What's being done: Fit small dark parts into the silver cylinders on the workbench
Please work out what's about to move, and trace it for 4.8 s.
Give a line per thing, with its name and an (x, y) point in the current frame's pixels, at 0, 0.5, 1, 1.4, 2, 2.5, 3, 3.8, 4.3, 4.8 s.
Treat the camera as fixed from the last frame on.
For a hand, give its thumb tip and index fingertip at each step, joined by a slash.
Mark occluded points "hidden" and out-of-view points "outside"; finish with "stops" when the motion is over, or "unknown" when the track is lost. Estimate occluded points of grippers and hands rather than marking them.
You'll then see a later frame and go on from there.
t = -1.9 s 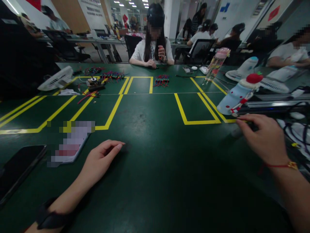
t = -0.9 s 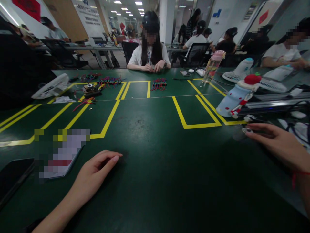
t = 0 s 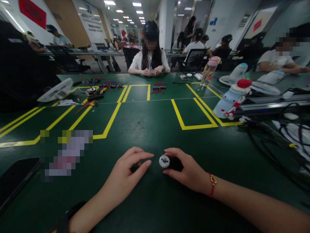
silver cylindrical motor: (164, 162) (168, 160) (205, 137) (217, 137) (232, 137) (232, 137) (234, 136) (166, 163) (168, 164) (170, 162)
left hand: (148, 161)/(153, 156) (159, 162)/(161, 162) (145, 160)/(148, 155) (119, 152)/(121, 150) (124, 156)/(125, 155) (124, 157)/(125, 156) (124, 157)/(126, 157) (126, 158)/(127, 158) (168, 162)/(172, 161) (162, 166)/(164, 164)
right hand: (166, 174)/(164, 152) (170, 171)/(164, 154) (205, 143)/(207, 131) (212, 146)/(218, 130) (230, 130)/(230, 127) (238, 133)/(241, 130) (237, 138)/(241, 132) (170, 175)/(166, 164) (168, 173)/(167, 155) (172, 170)/(167, 155)

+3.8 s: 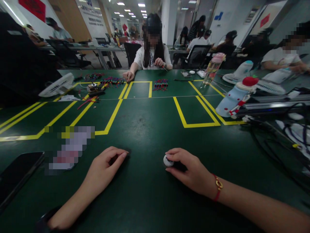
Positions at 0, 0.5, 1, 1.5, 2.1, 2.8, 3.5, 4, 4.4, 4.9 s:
silver cylindrical motor: (168, 161) (170, 161) (172, 160) (243, 133) (240, 134) (240, 134) (240, 134) (201, 144) (170, 161) (177, 157)
left hand: (127, 154)/(129, 154) (170, 159)/(174, 159) (164, 163)/(166, 161) (116, 148)/(118, 144) (118, 149)/(119, 147) (120, 151)/(121, 149) (120, 151)/(121, 149) (121, 152)/(122, 150) (141, 155)/(144, 152) (165, 158)/(166, 158)
right hand: (172, 172)/(169, 162) (170, 171)/(169, 153) (174, 167)/(170, 152) (237, 134)/(244, 126) (193, 145)/(191, 142) (246, 132)/(248, 130) (243, 133)/(247, 131) (203, 150)/(208, 140) (171, 174)/(171, 153) (178, 166)/(174, 152)

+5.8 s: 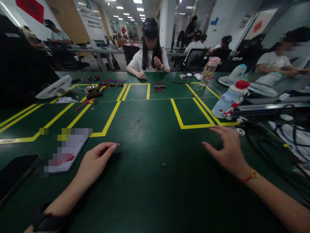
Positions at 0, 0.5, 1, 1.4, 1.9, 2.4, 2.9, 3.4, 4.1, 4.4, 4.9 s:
silver cylindrical motor: (239, 133) (239, 133) (239, 133) (239, 133) (232, 133) (166, 161) (167, 161) (170, 159) (234, 132) stops
small dark ring-shaped part: (164, 164) hidden hidden hidden hidden hidden (165, 156) (161, 158) (162, 164) (162, 164) hidden
left hand: (116, 146)/(117, 145) (117, 148)/(118, 148) (118, 150)/(119, 148) (117, 150)/(118, 149) (118, 151)/(119, 149) (121, 150)/(122, 149) (164, 156)/(167, 158) (161, 158)/(163, 157) (115, 145)/(117, 144) (120, 148)/(121, 148) (119, 148)/(121, 148)
right hand: (205, 145)/(210, 130) (214, 132)/(214, 129) (239, 131)/(241, 129) (239, 132)/(240, 129) (231, 134)/(237, 129) (169, 172)/(165, 159) (168, 171)/(166, 152) (171, 168)/(166, 154) (228, 132)/(236, 126) (173, 166)/(170, 148) (237, 125)/(236, 124)

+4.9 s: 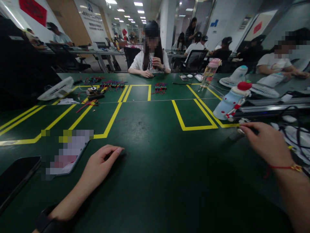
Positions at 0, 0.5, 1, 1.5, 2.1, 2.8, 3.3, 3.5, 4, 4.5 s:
silver cylindrical motor: (236, 135) (236, 135) (237, 134) (168, 162) (169, 162) (231, 130) (241, 133) stops
small dark ring-shaped part: hidden hidden hidden hidden (167, 156) (165, 167) (165, 167) hidden hidden hidden
left hand: (122, 150)/(123, 150) (122, 151)/(123, 151) (122, 152)/(124, 152) (124, 151)/(125, 152) (164, 157)/(167, 157) (122, 148)/(123, 146) (118, 147)/(119, 145) (117, 147)/(118, 146) (119, 148)/(120, 147) (119, 149)/(120, 147)
right hand: (241, 127)/(240, 126) (239, 130)/(243, 129) (236, 135)/(240, 128) (171, 172)/(164, 159) (171, 172)/(167, 157) (225, 132)/(232, 125) (171, 171)/(167, 158) (181, 152)/(178, 149) (248, 129)/(250, 129) (246, 130)/(248, 130)

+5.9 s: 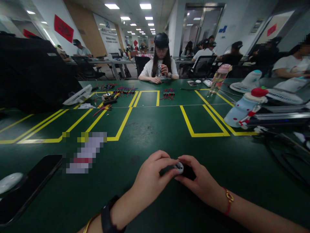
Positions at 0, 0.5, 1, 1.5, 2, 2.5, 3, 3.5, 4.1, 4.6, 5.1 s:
silver cylindrical motor: (179, 168) (186, 163) (237, 143) (253, 144) (253, 144) (253, 144) (253, 144) (253, 144) (253, 144) (253, 145) (180, 170)
left hand: (178, 171)/(183, 165) (173, 169)/(176, 167) (151, 158)/(154, 153) (132, 149)/(135, 149) (134, 152)/(136, 151) (136, 153)/(137, 152) (136, 154)/(137, 153) (136, 154)/(137, 153) (136, 154)/(137, 154) (135, 154)/(137, 153) (139, 155)/(141, 154)
right hand: (178, 178)/(178, 160) (186, 170)/(185, 158) (233, 145)/(242, 139) (197, 164)/(194, 146) (234, 139)/(232, 135) (263, 141)/(263, 139) (261, 142)/(261, 139) (261, 141)/(262, 140) (260, 141)/(262, 140) (255, 144)/(260, 139) (181, 181)/(177, 169)

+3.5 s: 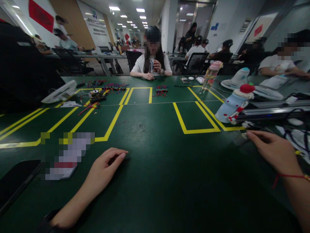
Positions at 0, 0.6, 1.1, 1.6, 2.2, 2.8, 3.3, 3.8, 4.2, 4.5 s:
silver cylindrical motor: (240, 139) (240, 139) (241, 139) (171, 169) (174, 169) (179, 165) (241, 139) stops
left hand: (125, 154)/(127, 153) (125, 155)/(127, 154) (125, 155)/(127, 153) (129, 155)/(131, 154) (172, 167)/(176, 163) (166, 174)/(167, 165) (118, 149)/(119, 147) (120, 152)/(121, 151) (122, 153)/(123, 152) (123, 153)/(123, 152)
right hand: (249, 135)/(249, 134) (248, 136)/(250, 135) (244, 138)/(247, 134) (173, 180)/(168, 168) (171, 179)/(171, 157) (177, 171)/(176, 156) (222, 142)/(237, 128) (212, 135)/(210, 132) (247, 133)/(246, 134) (245, 135)/(246, 134)

